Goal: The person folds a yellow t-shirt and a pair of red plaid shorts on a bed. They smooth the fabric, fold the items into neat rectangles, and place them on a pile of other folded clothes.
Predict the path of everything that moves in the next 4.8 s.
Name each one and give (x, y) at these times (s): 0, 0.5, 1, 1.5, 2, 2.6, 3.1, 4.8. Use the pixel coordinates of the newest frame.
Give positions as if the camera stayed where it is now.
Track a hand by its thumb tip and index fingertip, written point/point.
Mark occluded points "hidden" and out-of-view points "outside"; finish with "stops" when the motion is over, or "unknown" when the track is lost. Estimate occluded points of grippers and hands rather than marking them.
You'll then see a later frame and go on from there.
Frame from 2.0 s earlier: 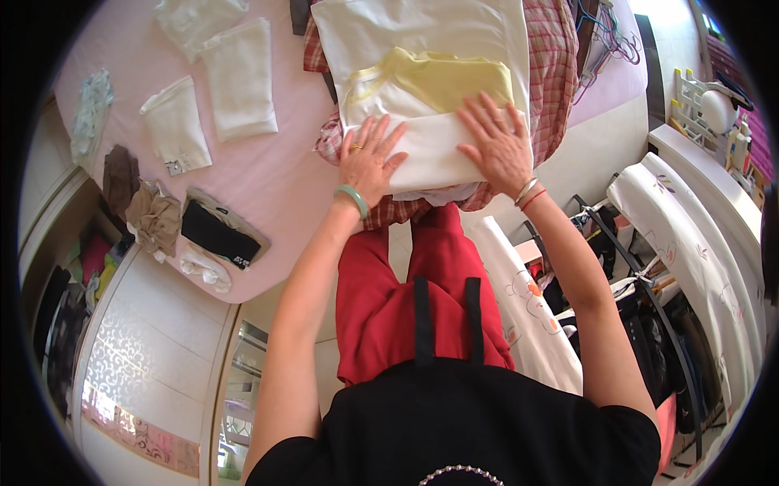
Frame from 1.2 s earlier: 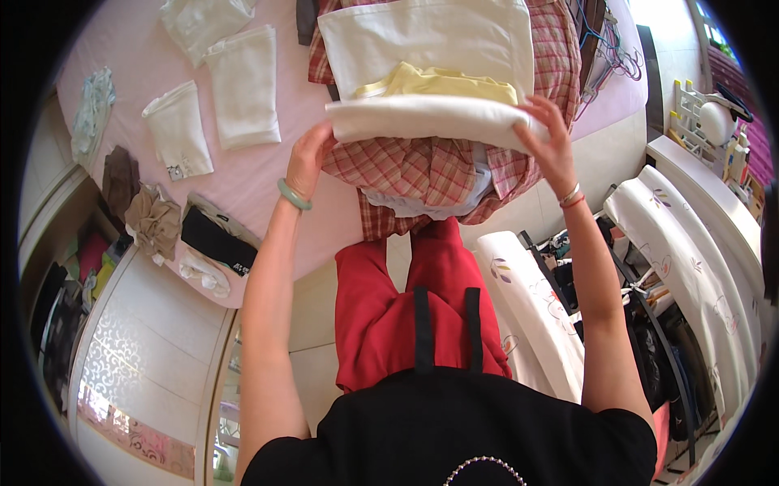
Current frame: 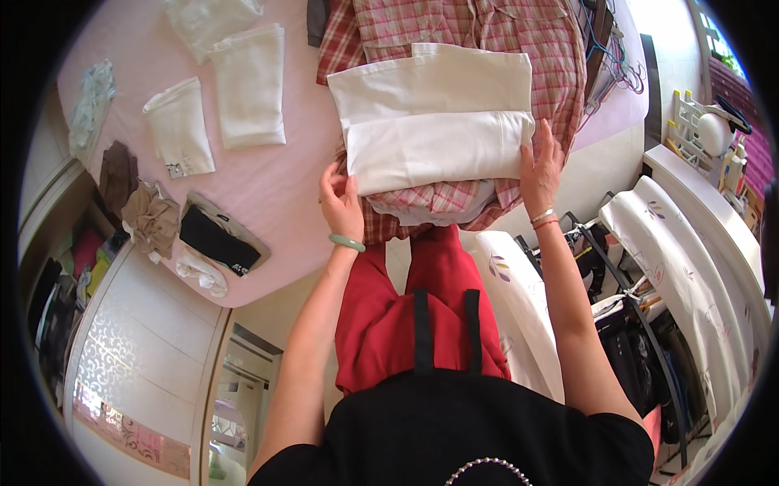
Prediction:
white and yellow t-shirt bundle: (436, 131) (435, 127) (436, 114) (425, 74) (421, 71) (430, 70) (359, 162) (206, 285)
left hand: (352, 173)/(344, 164) (397, 176)/(390, 138) (359, 165)/(363, 143) (331, 82)/(333, 90) (342, 82)/(337, 92) (368, 99)/(360, 109) (296, 164)/(337, 146) (213, 283)/(213, 280)
right hand: (525, 142)/(541, 120) (485, 165)/(487, 123) (526, 138)/(525, 112) (513, 52)/(523, 30) (479, 60)/(481, 32) (466, 81)/(454, 86) (399, 110)/(384, 108) (212, 275)/(212, 262)

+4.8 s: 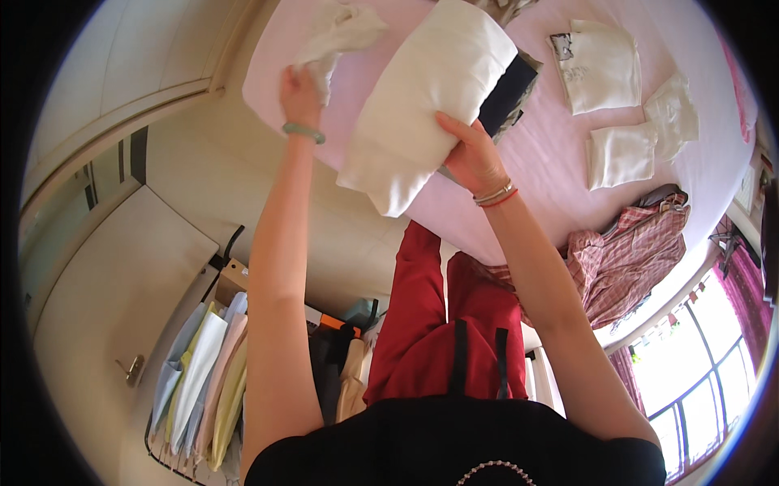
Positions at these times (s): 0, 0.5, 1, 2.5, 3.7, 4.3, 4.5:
white and yellow t-shirt bundle: (424, 102) (355, 65) (365, 62) stops
cream shorts with beige dots: (337, 36) (261, 149) (307, 158) (586, 208) (597, 224) (600, 236) (598, 244)
left hand: (308, 68)/(303, 64) (217, 150)/(241, 120) (256, 142)/(295, 110) (508, 159)/(535, 178) (509, 187)/(513, 173) (576, 273)/(573, 261) (557, 291)/(555, 280)
right hand: (443, 114)/(432, 93) (381, 57)/(372, 51) (393, 89)/(401, 82) (590, 201)/(582, 187) (626, 226)/(614, 217) (580, 246)/(597, 225) (566, 265)/(570, 257)

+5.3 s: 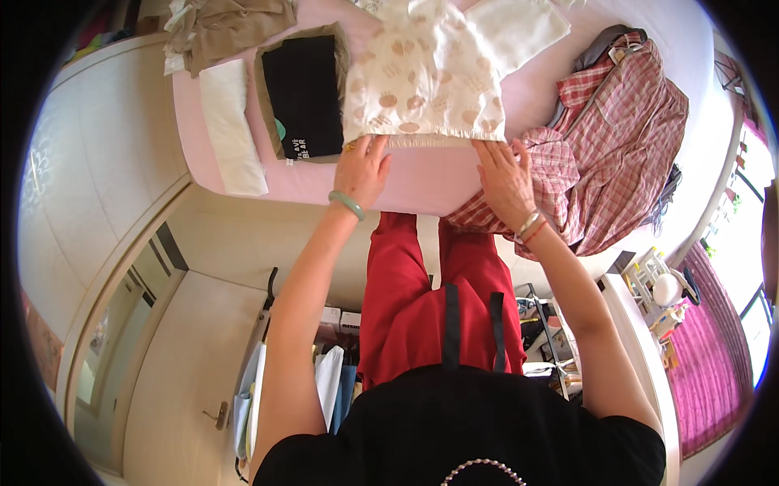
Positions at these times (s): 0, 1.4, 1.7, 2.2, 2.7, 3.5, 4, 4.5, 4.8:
cream shorts with beige dots: (424, 79) (430, 119) (439, 125) (439, 126) (436, 121) (433, 149) (438, 122) (421, 155) (430, 149)
left hand: (388, 156)/(385, 134) (388, 139)/(378, 140) (428, 61)/(417, 63) (451, 78)/(437, 60) (425, 96)/(402, 80) (387, 156)/(386, 161) (379, 127)/(381, 121) (367, 177)/(364, 172) (357, 153)/(354, 143)
right hand: (485, 166)/(479, 139) (455, 96)/(466, 94) (455, 81)/(457, 85) (472, 89)/(473, 82) (445, 164)/(435, 170) (464, 169)/(468, 170) (491, 138)/(482, 128) (459, 198)/(462, 188) (499, 178)/(491, 170)

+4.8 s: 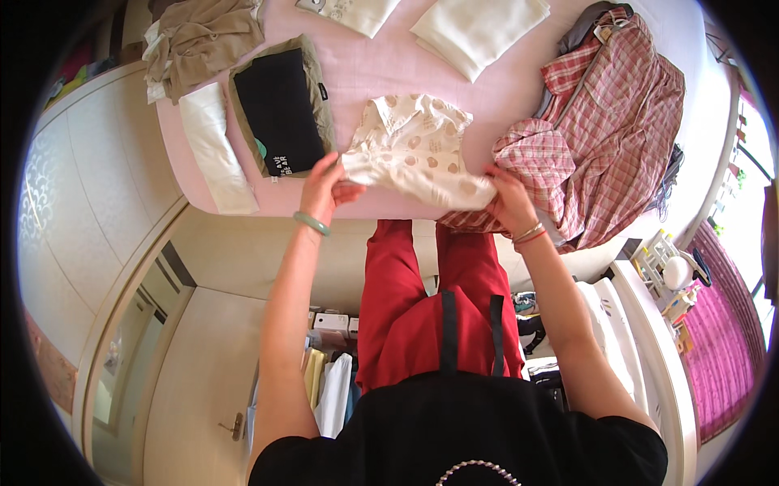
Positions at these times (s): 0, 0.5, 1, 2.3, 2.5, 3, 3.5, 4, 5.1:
cream shorts with beige dots: (414, 152) (413, 114) (486, 98) (649, 444) (631, 445) (590, 453) (581, 441) (571, 426) (588, 391)
left hand: (339, 165)/(337, 154) (408, 156)/(411, 125) (477, 159)/(457, 88) (633, 435)/(670, 434) (601, 452)/(637, 431) (608, 436)/(597, 434) (597, 446)/(588, 436) (592, 425)/(581, 417) (597, 394)/(592, 389)
right hand: (489, 176)/(481, 168) (457, 151)/(456, 153) (459, 157)/(470, 128) (631, 461)/(658, 444) (630, 452)/(647, 445) (562, 471)/(573, 479) (583, 447)/(587, 436) (566, 437)/(573, 427) (584, 397)/(584, 392)

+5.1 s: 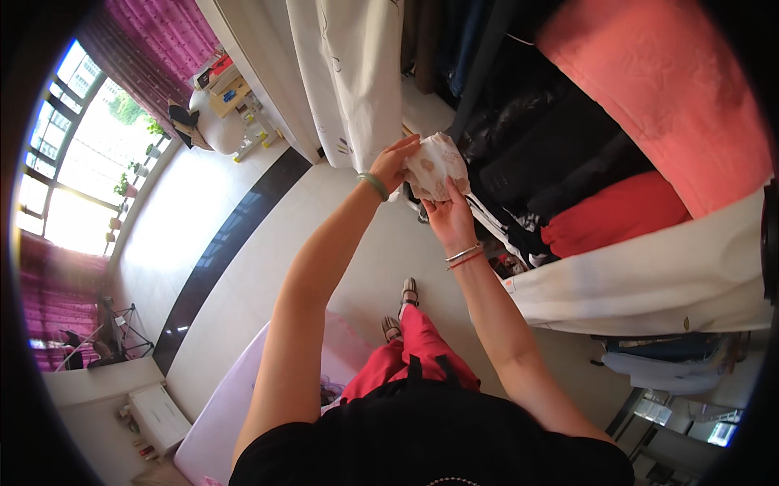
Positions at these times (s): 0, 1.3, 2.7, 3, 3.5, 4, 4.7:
cream shorts with beige dots: (436, 166) (369, 97) hidden hidden hidden hidden hidden
left hand: (416, 143)/(420, 137) (364, 94)/(361, 78) (349, 98)/(364, 97) (341, 141)/(361, 138) (295, 223)/(306, 200) (284, 426)/(267, 406) outside
right hand: (450, 178)/(443, 169) (383, 92)/(380, 92) (386, 102)/(379, 100) (405, 133)/(389, 134) (376, 160)/(349, 166) (268, 320)/(258, 340) (326, 463)/(330, 468)

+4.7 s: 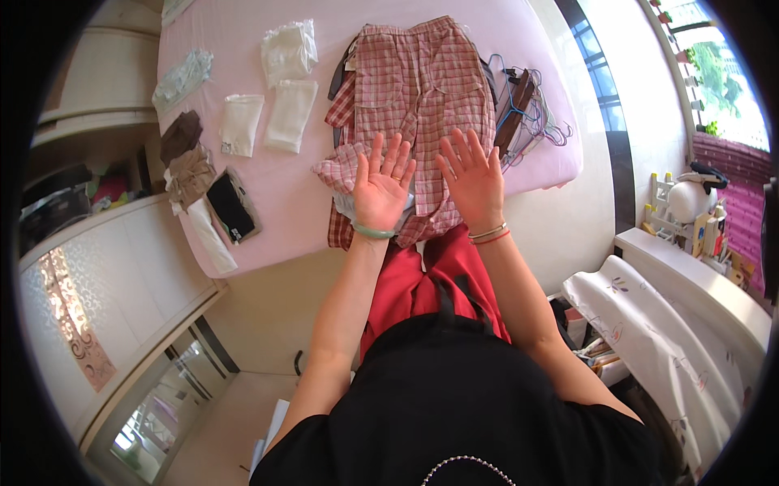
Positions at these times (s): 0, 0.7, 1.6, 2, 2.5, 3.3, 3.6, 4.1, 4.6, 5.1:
red plaid shorts: (420, 109) (420, 109) (413, 135) (396, 152) (360, 149) (390, 142) (380, 98) (401, 136) (405, 143) (413, 151)
left hand: (359, 154)/(381, 135) (420, 82)/(433, 78) (364, 79)/(377, 81) (338, 118)/(351, 116) (312, 129)/(319, 128) (470, 276)/(493, 235) (392, 160)/(385, 99) (405, 147)/(387, 126) (451, 236)/(457, 215) (402, 159)/(403, 141)
right hand: (497, 148)/(468, 130) (501, 76)/(488, 74) (434, 165)/(426, 170) (423, 208)/(423, 220) (383, 106)/(385, 100) (371, 171)/(363, 149) (366, 79)/(362, 58) (376, 90)/(374, 69) (403, 162)/(401, 133) (387, 110)/(391, 83)

